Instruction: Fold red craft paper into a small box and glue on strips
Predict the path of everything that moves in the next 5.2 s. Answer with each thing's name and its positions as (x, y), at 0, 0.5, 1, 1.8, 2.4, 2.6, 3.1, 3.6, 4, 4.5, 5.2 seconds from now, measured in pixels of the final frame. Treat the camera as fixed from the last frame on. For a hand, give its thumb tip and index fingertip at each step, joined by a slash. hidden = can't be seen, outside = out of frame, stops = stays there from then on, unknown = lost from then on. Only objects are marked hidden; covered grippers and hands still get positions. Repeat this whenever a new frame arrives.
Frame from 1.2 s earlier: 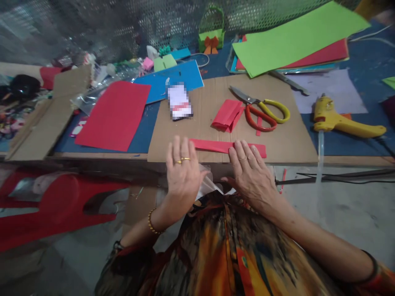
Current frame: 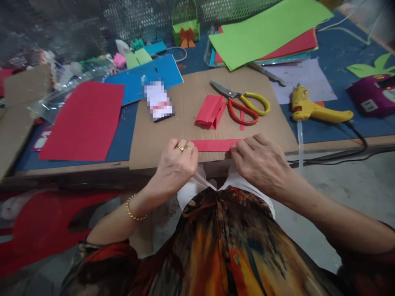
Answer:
left hand: (191, 149)/(194, 155) (198, 146)/(198, 150) (194, 143)/(193, 150) (191, 141)/(190, 147) (188, 142)/(184, 148) (181, 141)/(178, 148) (176, 141)/(176, 138) (204, 158)/(211, 139) (211, 169)/(219, 140) (208, 167)/(218, 140) (207, 164)/(213, 138)
right hand: (241, 152)/(240, 160) (233, 149)/(237, 154) (233, 145)/(234, 148) (234, 138)/(233, 142) (234, 138)/(234, 141) (235, 138)/(234, 141) (234, 139)/(234, 141) (235, 136)/(235, 141) (237, 151)/(240, 145) (240, 141)/(240, 144) (240, 139)/(242, 145)

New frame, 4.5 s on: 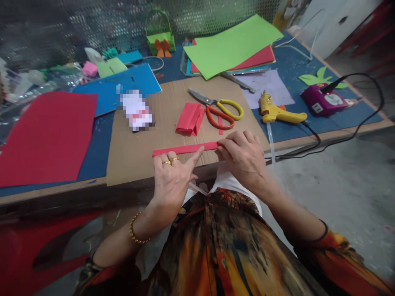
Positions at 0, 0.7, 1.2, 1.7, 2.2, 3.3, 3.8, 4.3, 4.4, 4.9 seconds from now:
long red paper strip: (190, 149) (190, 150) (196, 152) (191, 150) (192, 149) (190, 154) (194, 155) stops
left hand: (194, 173)/(201, 145) (192, 171)/(196, 144) (196, 172)/(197, 144) (190, 169)/(195, 142) (191, 174)/(204, 145) (206, 170)/(207, 151) (208, 171)/(206, 152) (203, 169)/(202, 153) stops
right hand: (221, 146)/(221, 148) (221, 144)/(223, 149) (221, 147)/(224, 153) (222, 146)/(224, 151) (221, 146)/(224, 151) (223, 147)/(224, 151) (208, 167)/(202, 143) (208, 167)/(202, 146) (209, 166)/(201, 150) (211, 162)/(203, 155)

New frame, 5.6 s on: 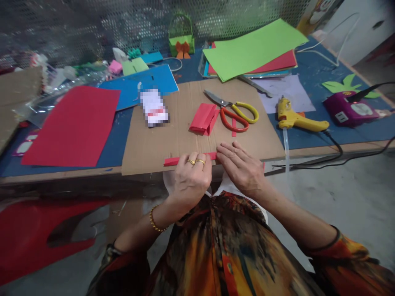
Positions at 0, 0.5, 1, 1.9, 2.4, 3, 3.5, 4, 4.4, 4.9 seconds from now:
left hand: (208, 158)/(209, 159) (211, 156)/(213, 153) (216, 158)/(214, 160) (215, 159)/(215, 158) (211, 167)/(213, 152) (183, 169)/(179, 155) (194, 176)/(198, 152) (194, 173)/(187, 154) (191, 156)/(191, 159) (197, 152)/(196, 158)
right hand: (225, 162)/(218, 156) (225, 163)/(218, 156) (228, 162)/(217, 155) (217, 175)/(214, 151) (215, 174)/(215, 151) (213, 177)/(215, 152) (213, 176)/(211, 152) (225, 168)/(222, 154) (228, 154)/(230, 159) (226, 150)/(228, 155)

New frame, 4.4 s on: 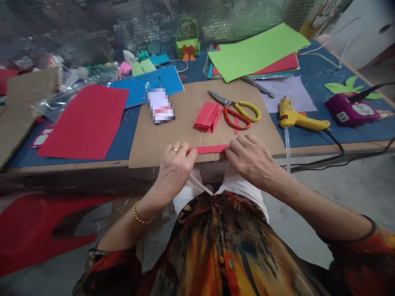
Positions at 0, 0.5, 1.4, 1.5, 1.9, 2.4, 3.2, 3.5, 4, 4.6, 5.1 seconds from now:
left hand: (195, 152)/(195, 155) (200, 148)/(199, 154) (200, 150)/(204, 146) (199, 156)/(206, 146) (213, 165)/(219, 148) (213, 167)/(220, 149) (206, 166)/(192, 146) (196, 165)/(180, 143) (200, 171)/(193, 147) (197, 167)/(190, 148) (196, 168)/(191, 148)
right hand: (231, 151)/(232, 156) (229, 147)/(230, 153) (230, 151)/(229, 152) (231, 154)/(227, 151) (234, 153)/(229, 148) (223, 179)/(229, 151) (211, 176)/(215, 148) (210, 176)/(214, 149) (219, 175)/(222, 150) (209, 171)/(210, 148) (198, 169)/(197, 149)

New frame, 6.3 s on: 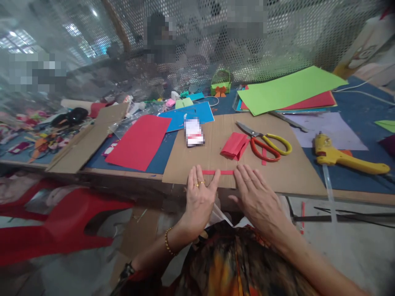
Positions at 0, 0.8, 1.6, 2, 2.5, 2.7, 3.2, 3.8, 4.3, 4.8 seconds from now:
long red paper strip: (231, 173) (228, 172) (224, 170) (228, 170) (223, 170) (224, 170) (224, 170) (225, 170) (222, 169) (221, 168)
left hand: (214, 187)/(219, 169) (216, 187)/(213, 169) (233, 197)/(225, 169) (227, 196)/(220, 170) (223, 191)/(220, 170) (218, 190)/(214, 168) (219, 189)/(212, 166) (218, 197)/(210, 171) (215, 141)/(214, 138) (232, 141)/(232, 128)
right hand: (232, 192)/(237, 172) (234, 192)/(234, 172) (237, 189)/(231, 170) (260, 194)/(254, 173) (223, 192)/(224, 169) (240, 193)/(237, 171) (246, 190)/(239, 170) (249, 189)/(239, 170) (243, 186)/(234, 169) (231, 189)/(232, 167)

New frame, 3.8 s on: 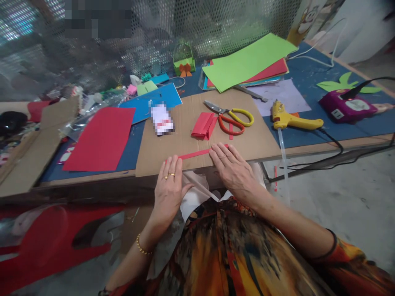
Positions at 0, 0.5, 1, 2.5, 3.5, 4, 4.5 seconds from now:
folded red paper box: (204, 126) (204, 126) (205, 128) (217, 161) (220, 190) (218, 171) (220, 166)
left hand: (196, 180)/(184, 157) (183, 127)/(184, 124) (203, 124)/(201, 111) (216, 160)/(212, 151) (231, 183)/(236, 176) (228, 181)/(225, 156) (223, 168)/(220, 163)
right hand: (223, 166)/(212, 151) (218, 164)/(208, 151) (208, 170)/(206, 149) (227, 163)/(227, 169) (232, 178)/(221, 164) (225, 171)/(224, 170) (225, 165)/(225, 162)

